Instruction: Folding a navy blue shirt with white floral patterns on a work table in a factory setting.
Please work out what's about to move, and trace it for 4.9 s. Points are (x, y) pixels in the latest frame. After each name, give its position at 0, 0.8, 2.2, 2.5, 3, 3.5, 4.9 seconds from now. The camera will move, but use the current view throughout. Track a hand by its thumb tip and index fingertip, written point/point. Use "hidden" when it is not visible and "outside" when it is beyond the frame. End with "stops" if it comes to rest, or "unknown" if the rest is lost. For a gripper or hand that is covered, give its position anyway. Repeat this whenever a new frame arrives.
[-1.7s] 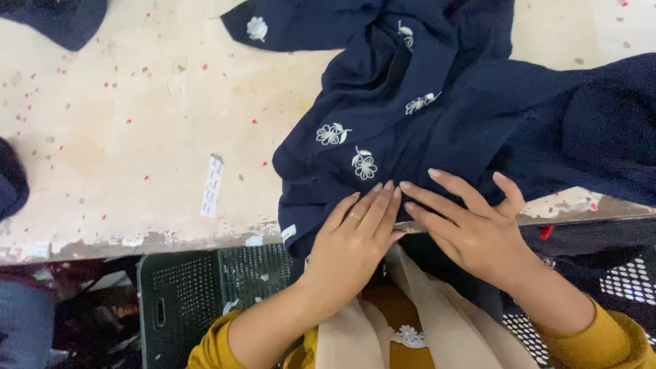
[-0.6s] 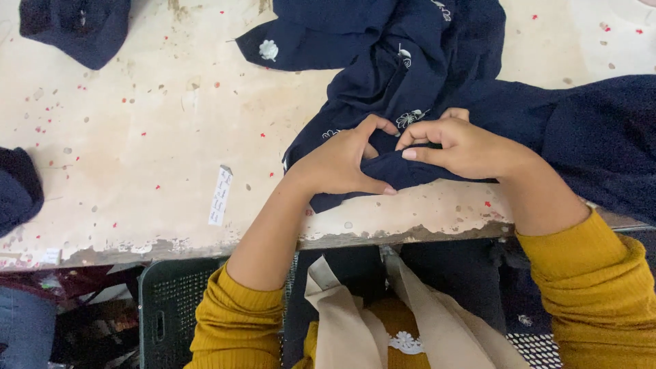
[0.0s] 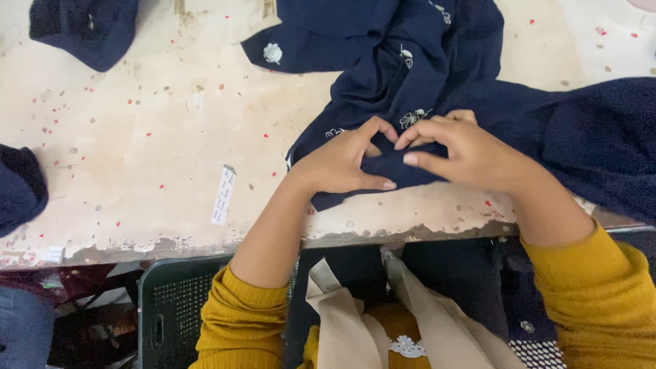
navy shirt with white floral embroidery: (420, 108) (389, 23) (404, 52) (403, 54) (397, 50) (395, 46) (370, 19)
left hand: (392, 190)/(396, 142) (319, 83)/(300, 63) (323, 112)/(324, 113) (325, 137)/(324, 139) (315, 116)/(317, 107) (316, 79)/(315, 77) (340, 84)/(332, 43)
right hand: (405, 160)/(401, 149) (450, 51)/(455, 37) (425, 104)/(429, 110) (417, 122)/(416, 127) (440, 104)/(443, 101) (445, 81)/(456, 86) (362, 82)/(372, 85)

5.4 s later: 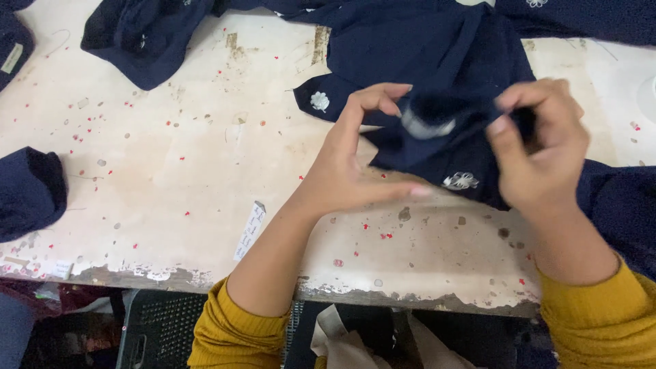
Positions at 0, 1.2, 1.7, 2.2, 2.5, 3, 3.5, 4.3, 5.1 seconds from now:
navy shirt with white floral embroidery: (451, 113) (461, 111) (465, 108) (465, 112) (464, 113) (473, 112) (490, 113) (487, 113) (492, 118)
left hand: (420, 183)/(392, 113) (399, 133)/(390, 95) (408, 152)/(407, 145) (409, 152)/(393, 155) (404, 144)/(392, 144) (390, 137)/(376, 140) (380, 139)/(372, 136) (382, 136)/(376, 132) (387, 177)/(391, 140)
right hand: (499, 115)/(503, 106) (517, 99)/(540, 90) (496, 174)/(495, 138) (551, 105)/(561, 102) (551, 99)/(548, 98) (493, 148)/(516, 124) (464, 156)/(558, 126) (468, 172)/(475, 166) (457, 185)/(456, 185)

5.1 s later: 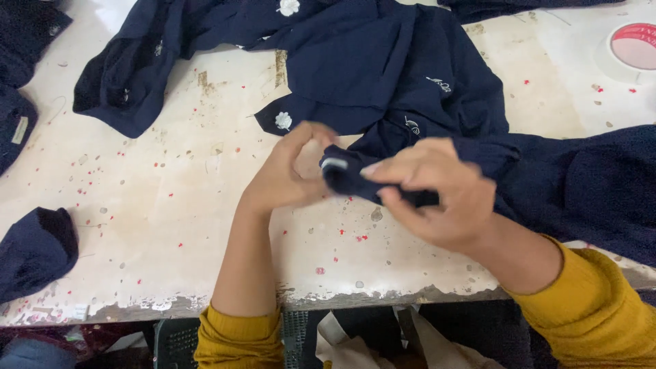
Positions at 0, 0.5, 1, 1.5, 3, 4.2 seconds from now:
navy shirt with white floral embroidery: (410, 115) (397, 121) (397, 123) (393, 123) (395, 118) (388, 126)
left hand: (338, 183)/(332, 149) (341, 185)/(352, 192) (333, 186)/(356, 191) (350, 198)/(349, 188) (346, 174)/(323, 156) (362, 190)/(347, 144)
right hand: (383, 183)/(378, 184) (352, 203)/(355, 183) (357, 190)/(358, 198) (358, 200)/(365, 194) (370, 168)/(391, 156) (445, 116)/(460, 98)

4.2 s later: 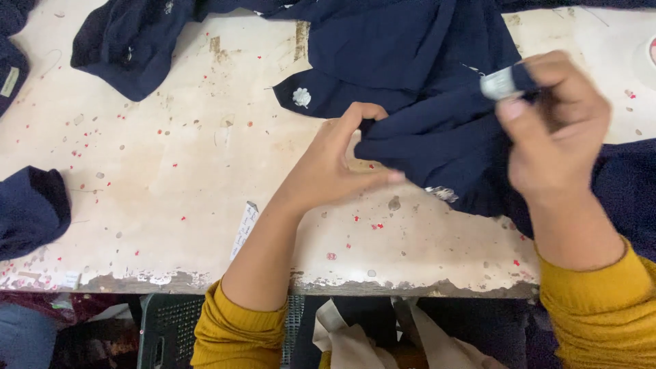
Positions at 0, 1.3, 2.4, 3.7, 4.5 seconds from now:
navy shirt with white floral embroidery: (436, 108) (438, 109) (448, 115) (443, 116) (462, 153)
left hand: (401, 174)/(388, 124) (369, 145)/(367, 135) (354, 139)/(362, 139) (377, 213)/(375, 199) (348, 275)/(353, 273)
right hand: (500, 102)/(517, 85) (510, 109)/(516, 96) (406, 177)/(399, 175) (389, 199)/(401, 172) (527, 250)/(514, 215)

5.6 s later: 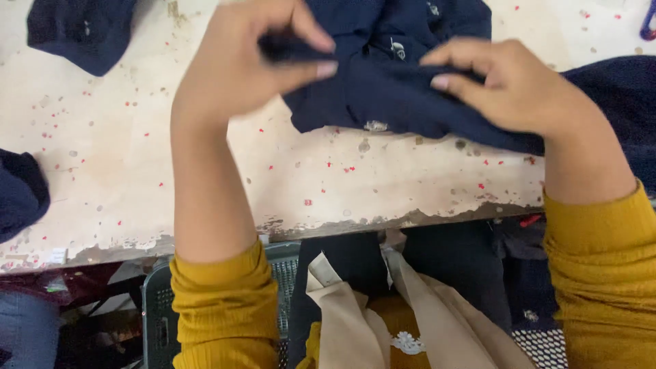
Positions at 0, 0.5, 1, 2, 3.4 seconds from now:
navy shirt with white floral embroidery: (405, 67) (404, 37) (424, 39) (426, 76) (332, 58)
left hand: (332, 71)/(321, 55) (349, 31)/(335, 12) (320, 109)/(319, 104) (319, 220)/(322, 217) (240, 167)/(259, 128)
right hand: (438, 84)/(419, 68) (440, 112)/(455, 79) (456, 137)/(462, 122) (471, 183)/(455, 177) (511, 165)/(497, 123)

